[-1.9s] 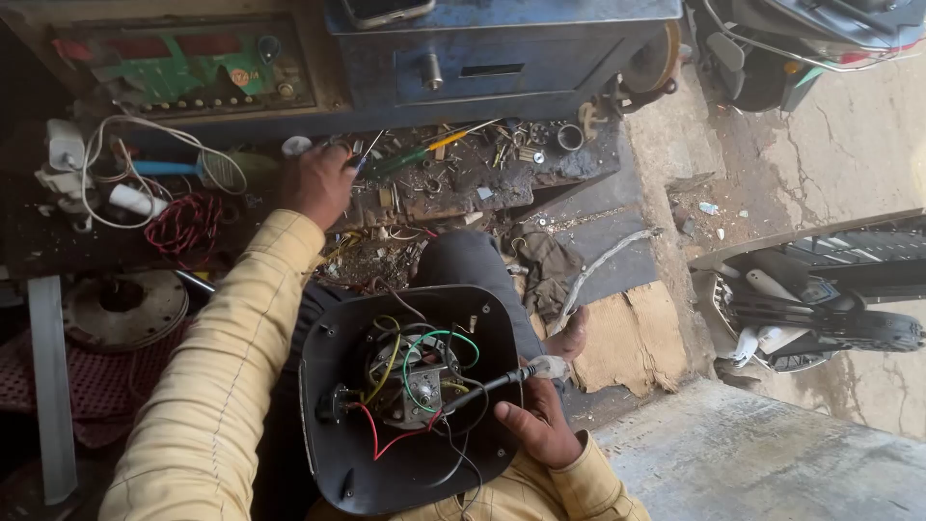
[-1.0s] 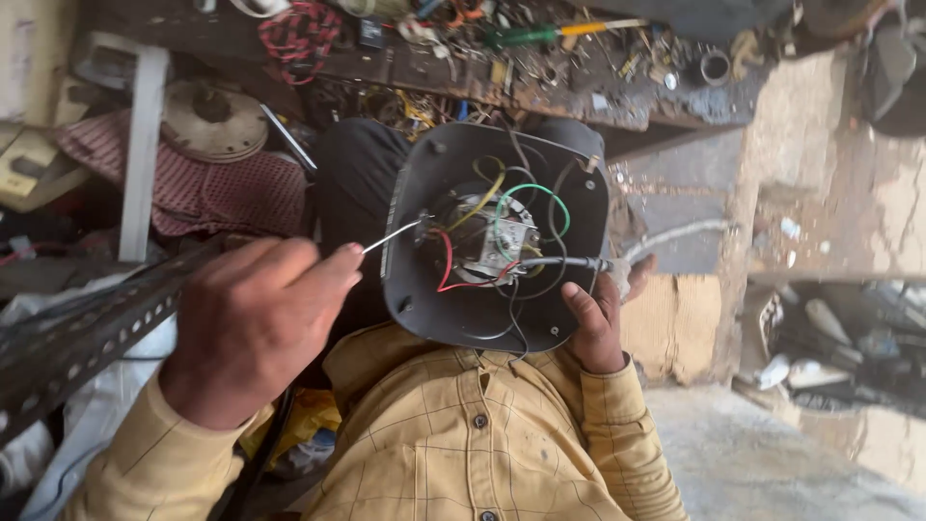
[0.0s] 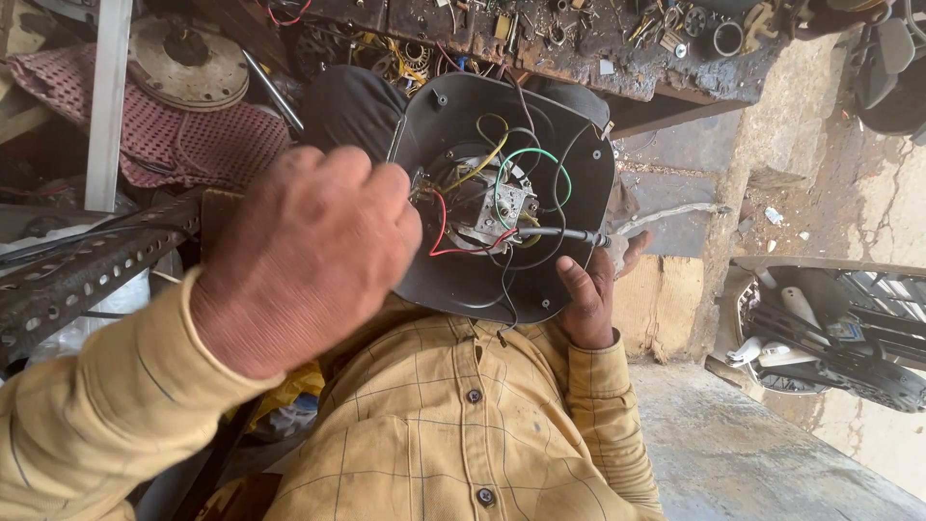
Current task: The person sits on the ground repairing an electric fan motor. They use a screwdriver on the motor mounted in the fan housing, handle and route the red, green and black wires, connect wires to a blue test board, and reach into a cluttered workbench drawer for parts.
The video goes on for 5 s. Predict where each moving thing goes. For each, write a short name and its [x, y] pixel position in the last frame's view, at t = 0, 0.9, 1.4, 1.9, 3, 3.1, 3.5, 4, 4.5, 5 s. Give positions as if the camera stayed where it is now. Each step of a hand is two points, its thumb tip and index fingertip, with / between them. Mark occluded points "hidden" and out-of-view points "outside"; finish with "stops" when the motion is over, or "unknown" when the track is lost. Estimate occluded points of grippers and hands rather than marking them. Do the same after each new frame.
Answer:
blue-handled screwdriver: hidden hidden [404, 219] hidden hidden [400, 224] [404, 220] [402, 218] [398, 209] [395, 193]
left hand: [390, 224]/[348, 251] [421, 234]/[374, 269] [408, 213]/[375, 226] [382, 233]/[347, 272] [384, 265]/[357, 290] [385, 246]/[361, 273] [382, 258]/[381, 250] [381, 259]/[374, 254] [382, 253]/[366, 261] [417, 187]/[387, 197]

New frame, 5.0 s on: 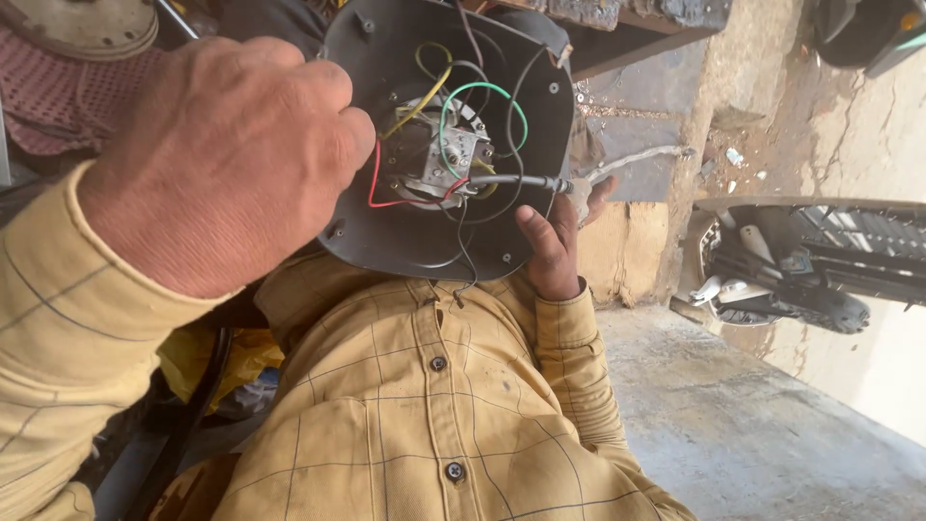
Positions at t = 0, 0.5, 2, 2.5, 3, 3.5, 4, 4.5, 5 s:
blue-handled screwdriver: [326, 143] [322, 124] [116, 204] [239, 94] outside outside outside outside outside
black housing with motor: [446, 145] [432, 133] [398, 203] stops
grey cord with red, green and black wires: [512, 179] [503, 172] [502, 213] stops
left hand: [349, 135]/[313, 148] [274, 148]/[272, 151] [10, 208]/[76, 197] [423, 159]/[399, 117] [413, 57]/[408, 52] outside [546, 21]/[544, 35] outside outside
right hand: [525, 212]/[525, 177] [521, 211]/[519, 176] outside outside [468, 118]/[466, 24] [512, 8]/outside outside [574, 165]/[565, 173] [614, 204]/[605, 193]

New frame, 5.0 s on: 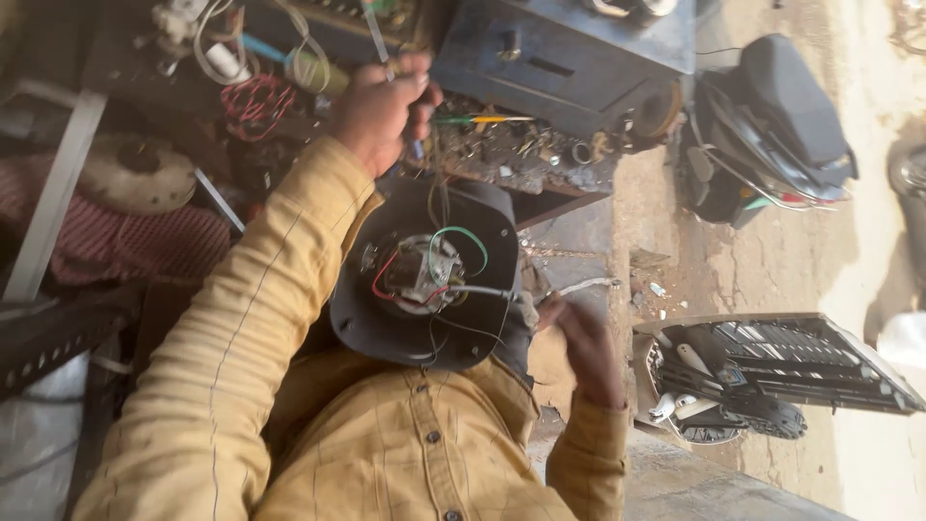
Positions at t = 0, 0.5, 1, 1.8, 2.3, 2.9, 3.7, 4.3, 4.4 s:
blue-handled screwdriver: [388, 67] [399, 66] [282, 210] hidden hidden [482, 339] hidden hidden hidden
black housing with motor: [424, 275] [424, 275] [424, 275] [424, 275] [424, 275] [453, 281] stops
grey cord with red, green and black wires: [483, 291] [469, 289] [489, 290] [553, 275] [539, 295] [522, 282] [521, 254] [522, 244] [523, 244]
left hand: [422, 72]/[428, 66] [429, 86]/[435, 89] [304, 245]/[275, 253] [555, 329]/[557, 316] [392, 278]/[387, 258] [431, 347]/[454, 330] [450, 300]/[449, 298] stops
right hand: [558, 306]/[550, 299] [459, 244]/[442, 232] [526, 277]/[517, 275] [534, 283]/[503, 273] [663, 256]/[606, 285] [518, 292]/[513, 286] [501, 274]/[492, 272] [504, 264]/[496, 266] [504, 261]/[496, 265]

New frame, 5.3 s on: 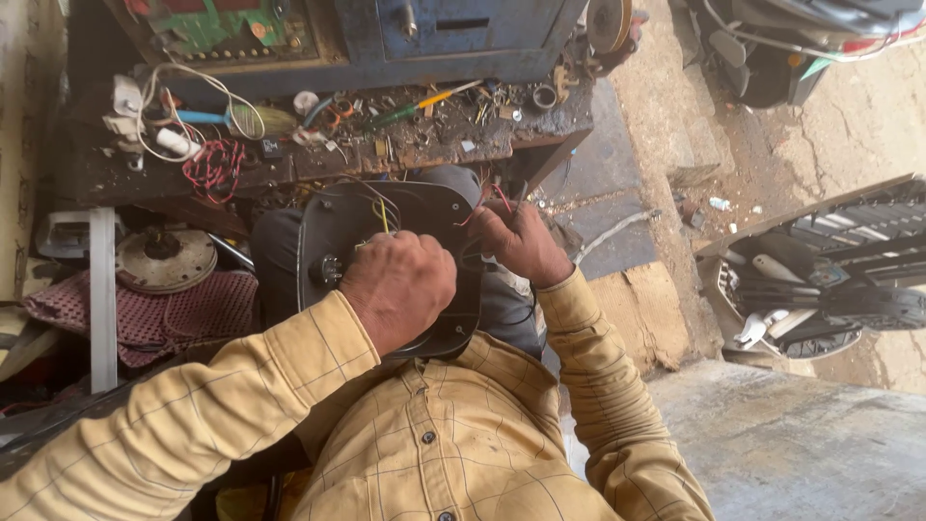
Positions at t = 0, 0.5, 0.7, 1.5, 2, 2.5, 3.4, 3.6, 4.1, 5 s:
blue-handled screwdriver: hidden hidden hidden [418, 240] [308, 218] [281, 195] [277, 263] [275, 282] [379, 277] [392, 299]
black housing with motor: [388, 266] [383, 266] [389, 278] [389, 278] [389, 278] [380, 273] [357, 270] [357, 270] [384, 274] [389, 269]
grey cord with red, green and black wires: [489, 203] [512, 210] [521, 221] [504, 254] [504, 254] [525, 243] [524, 237] [509, 247] [513, 259] [503, 234]
left hand: [431, 275]/[422, 281] [441, 268]/[437, 269] [435, 272]/[428, 277] [400, 253]/[388, 244] [304, 233]/[307, 237] [292, 234]/[312, 240] [277, 271]/[275, 251] [284, 288]/[272, 289] [370, 270]/[361, 277] [352, 280]/[352, 286]
right hand: [478, 210]/[468, 227] [471, 247]/[476, 234] [496, 230]/[493, 230] [542, 236]/[528, 253] [513, 234]/[520, 241] [654, 244]/[644, 224] [505, 145]/[507, 115] [533, 156]/[546, 115] [447, 297]/[447, 279] [440, 282]/[447, 281]

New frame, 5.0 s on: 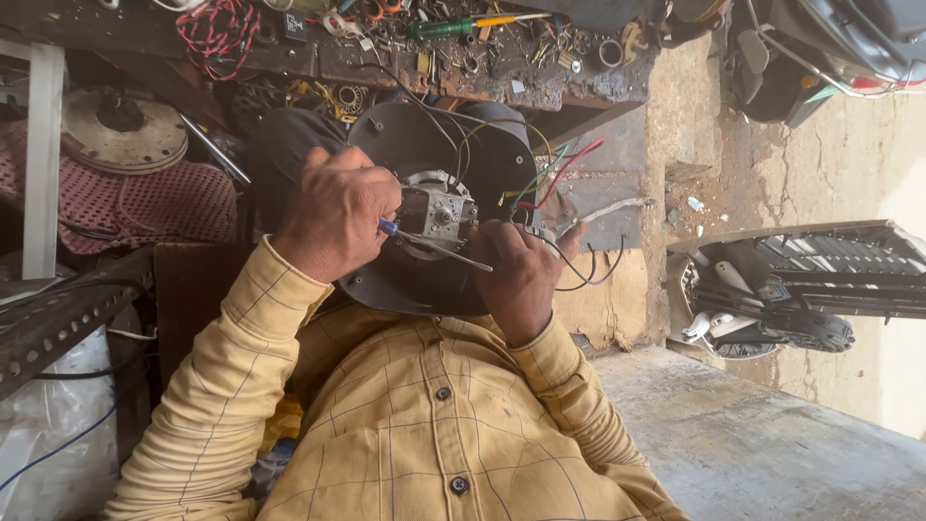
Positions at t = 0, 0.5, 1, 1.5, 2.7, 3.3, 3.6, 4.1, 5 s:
blue-handled screwdriver: [422, 243] [420, 238] [414, 237] [376, 232] [381, 233] [410, 285] [386, 270] [358, 297] [432, 374]
black housing with motor: [437, 211] [434, 210] [436, 215] [419, 215] [421, 222] [426, 228] [422, 224] [417, 220] [431, 216]
grey cord with red, green and black wires: [541, 195] [539, 186] [515, 183] [468, 161] [492, 164] [490, 174] [473, 173] [465, 202] [481, 210]
left hand: [380, 212]/[382, 219] [399, 218]/[379, 218] [388, 209]/[372, 213] [379, 218]/[366, 211] [387, 226]/[357, 223] [379, 240]/[391, 241] [394, 228]/[358, 239] [385, 251]/[354, 271] [470, 347]/[433, 348]
right hand: [474, 234]/[482, 235] [484, 243]/[478, 218] [468, 252]/[473, 239] [458, 241]/[455, 227] [465, 244]/[467, 238] [466, 245]/[462, 243] [464, 245]/[465, 240] [451, 287]/[456, 273] [489, 343]/[486, 321]

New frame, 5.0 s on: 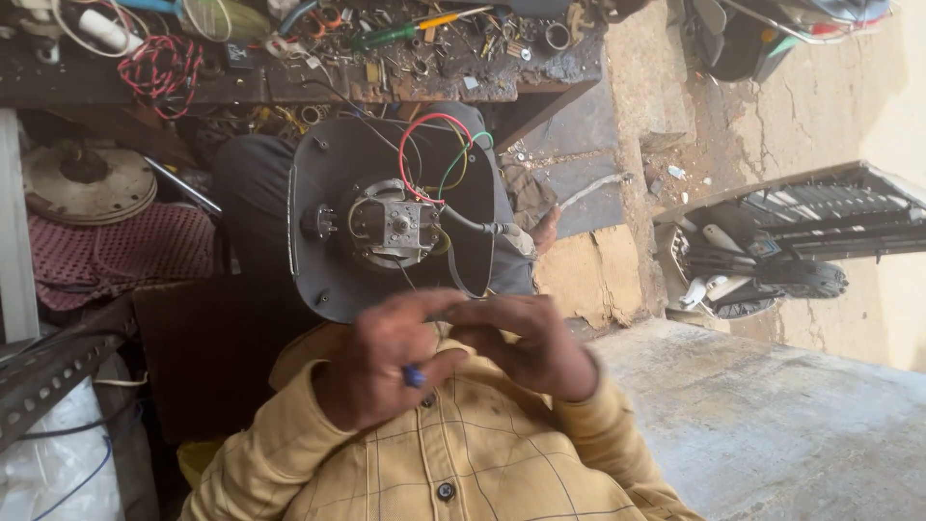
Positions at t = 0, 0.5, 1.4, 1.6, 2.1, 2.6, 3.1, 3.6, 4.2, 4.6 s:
blue-handled screwdriver: [415, 378] [384, 367] [221, 212] [262, 239] [294, 219] [305, 204] [295, 204] [295, 199] [299, 192] [296, 184]
grey cord with red, green and black wires: [449, 210] [449, 210] [449, 210] [449, 210] [550, 199] [523, 213] [523, 193] [531, 171] [478, 154] [430, 144]
left hand: [450, 346]/[413, 352] [418, 324]/[363, 347] [232, 239]/[220, 240] [278, 242]/[262, 240] [313, 232]/[283, 214] [322, 224]/[295, 207] [315, 225]/[286, 207] [314, 219]/[292, 204] [316, 222]/[291, 204] [311, 212]/[285, 193]
right hand: [470, 339]/[463, 318] [483, 306]/[485, 277] [620, 251]/[637, 223] [539, 248]/[550, 214] [506, 214]/[505, 210] [528, 187]/[528, 187] [519, 202]/[523, 185] [702, 352]/[675, 347] [440, 235]/[435, 230] [435, 236]/[427, 232]

